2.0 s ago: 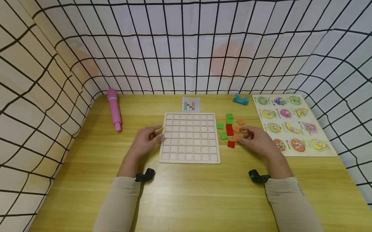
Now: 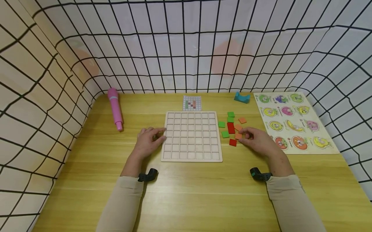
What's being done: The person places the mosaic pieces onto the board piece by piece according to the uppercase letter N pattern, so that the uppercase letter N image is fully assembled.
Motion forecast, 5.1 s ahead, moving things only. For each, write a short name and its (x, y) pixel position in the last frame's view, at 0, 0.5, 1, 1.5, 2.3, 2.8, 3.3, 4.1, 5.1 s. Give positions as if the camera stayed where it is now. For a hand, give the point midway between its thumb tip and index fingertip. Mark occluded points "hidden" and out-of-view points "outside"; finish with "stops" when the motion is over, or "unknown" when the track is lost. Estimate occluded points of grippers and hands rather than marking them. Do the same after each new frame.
orange square tile: (238, 136) (235, 133) (220, 129) (208, 127) (198, 128) stops
right hand: (241, 136) (237, 133) (223, 130) (210, 127) (201, 127) (203, 126) (221, 125) (239, 127) (241, 128)

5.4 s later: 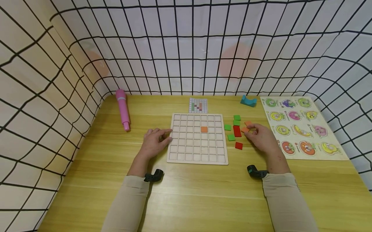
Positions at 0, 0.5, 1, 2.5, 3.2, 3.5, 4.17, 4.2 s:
orange square tile: (245, 130) (243, 128) (234, 128) (205, 135) stops
right hand: (247, 130) (245, 127) (236, 127) (207, 135) (208, 134) (217, 131) (246, 123) (247, 123)

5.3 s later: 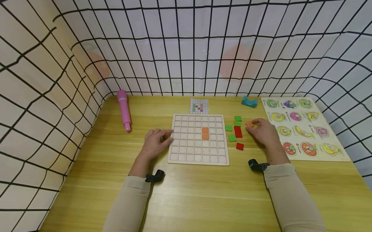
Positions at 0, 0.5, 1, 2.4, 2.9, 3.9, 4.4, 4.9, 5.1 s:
orange square tile: (250, 124) (250, 125) (250, 125) (225, 134) (213, 141) (206, 144) stops
right hand: (251, 125) (251, 125) (252, 125) (227, 135) (214, 142) (208, 143) (223, 141) (238, 143) (241, 144)

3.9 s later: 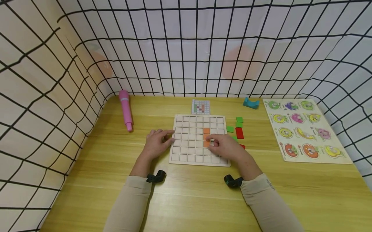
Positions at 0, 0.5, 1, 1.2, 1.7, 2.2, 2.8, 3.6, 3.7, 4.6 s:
red square tile: (243, 147) (243, 147) (243, 147) (243, 147) (243, 147) (243, 147) (241, 147) (225, 146) (221, 147) (207, 151)
right hand: (209, 144) (224, 142) (239, 144) (242, 145) (244, 146) (244, 147) (243, 147) (228, 147) (224, 149) (209, 152)

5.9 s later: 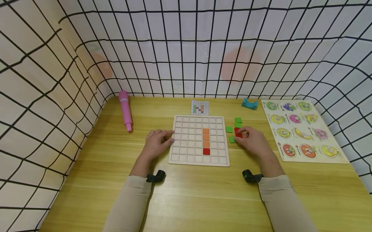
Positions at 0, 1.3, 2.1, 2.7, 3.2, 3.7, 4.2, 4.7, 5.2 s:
red square tile: (239, 135) (240, 138) (240, 138) (231, 136) (216, 141) (205, 145) (199, 144) stops
right hand: (238, 136) (242, 138) (242, 138) (233, 137) (218, 143) (206, 145) (202, 144) (202, 144) (220, 136)

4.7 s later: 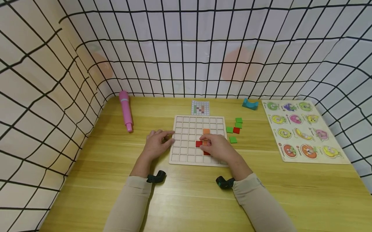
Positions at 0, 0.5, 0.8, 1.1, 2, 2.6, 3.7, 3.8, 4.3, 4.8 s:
red square tile: (237, 130) (237, 130) (237, 130) (236, 130) (237, 133) (237, 133) (230, 133) (227, 133) (207, 139) (195, 138)
right hand: (202, 144) (221, 137) (232, 134) (235, 134) (240, 134) (239, 135) (233, 133) (229, 134) (210, 139) (197, 138)

